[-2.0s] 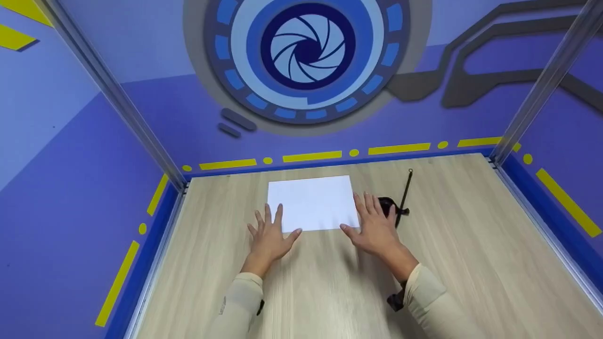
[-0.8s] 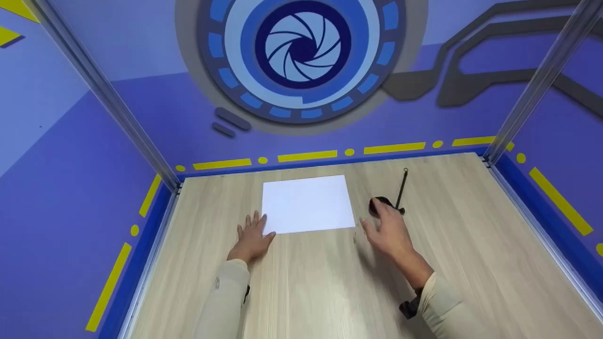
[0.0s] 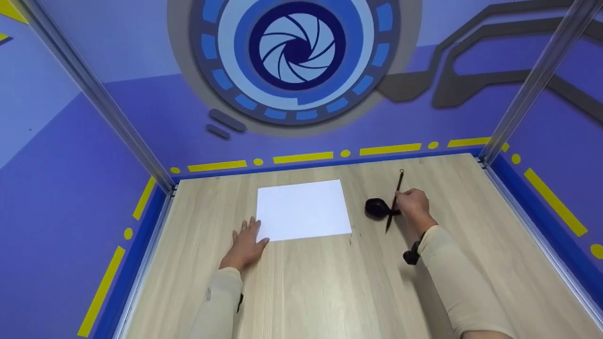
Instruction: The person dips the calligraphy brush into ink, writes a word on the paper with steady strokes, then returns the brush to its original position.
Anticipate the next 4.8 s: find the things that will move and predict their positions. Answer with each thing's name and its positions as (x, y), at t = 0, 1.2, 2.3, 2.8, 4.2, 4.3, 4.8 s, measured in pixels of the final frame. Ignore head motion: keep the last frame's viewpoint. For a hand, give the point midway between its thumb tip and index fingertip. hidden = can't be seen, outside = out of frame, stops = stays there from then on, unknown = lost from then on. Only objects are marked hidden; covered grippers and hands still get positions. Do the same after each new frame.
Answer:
black calligraphy brush: (394, 201) (395, 200) (401, 183) (402, 177) (413, 186) (410, 187) (385, 207)
right hand: (401, 198) (400, 207) (402, 185) (401, 183) (409, 194) (406, 194) (384, 212)

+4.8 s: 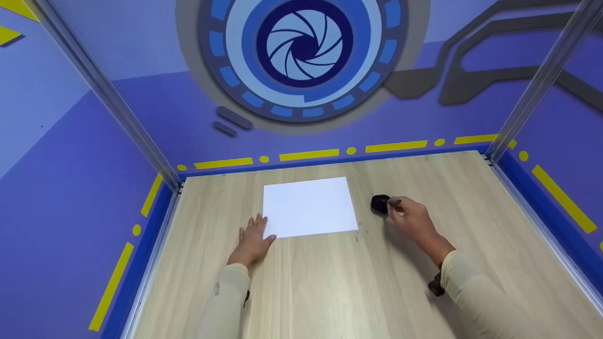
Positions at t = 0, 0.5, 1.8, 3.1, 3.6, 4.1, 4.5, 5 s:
black calligraphy brush: (392, 203) (409, 187) (403, 193) (437, 182) stops
right hand: (391, 209) (403, 195) (399, 200) (431, 187) (432, 188) (431, 189) (429, 189) (434, 187)

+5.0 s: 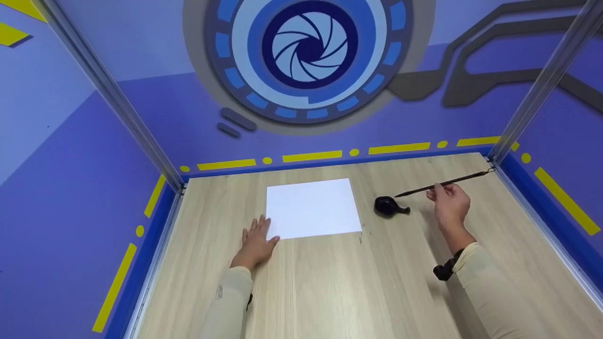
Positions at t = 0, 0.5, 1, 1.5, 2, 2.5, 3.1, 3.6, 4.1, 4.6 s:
black calligraphy brush: (443, 184) (440, 182) (421, 177) (377, 177) (339, 178) (316, 178) (313, 181) (309, 181) (307, 182) (305, 184)
right hand: (438, 189) (434, 188) (415, 183) (375, 182) (338, 183) (314, 182) (310, 186) (307, 186) (304, 187) (302, 189)

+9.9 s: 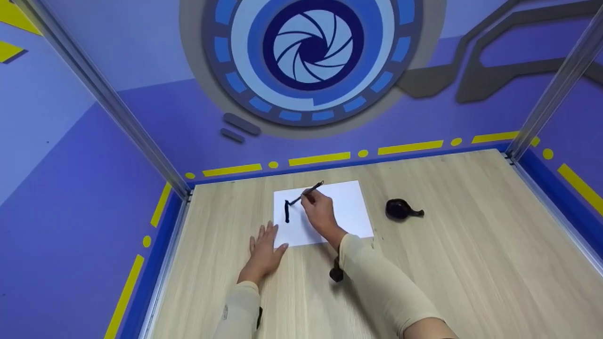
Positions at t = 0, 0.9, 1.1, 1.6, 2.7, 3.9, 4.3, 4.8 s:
black calligraphy brush: (307, 192) (312, 190) (312, 190) (321, 182) (319, 187) (316, 191) stops
right hand: (305, 200) (311, 201) (312, 201) (318, 190) (317, 194) (314, 197) stops

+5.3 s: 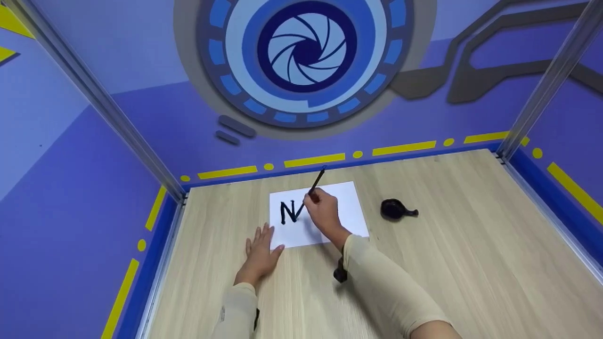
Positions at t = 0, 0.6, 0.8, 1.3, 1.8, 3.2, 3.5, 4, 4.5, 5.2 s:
black calligraphy brush: (310, 194) (318, 185) (321, 186) (327, 184) (329, 186) (322, 188) (321, 188) (324, 190) (325, 189) (330, 183)
right hand: (309, 200) (316, 194) (319, 193) (326, 191) (325, 192) (319, 196) (319, 196) (322, 197) (323, 198) (328, 191)

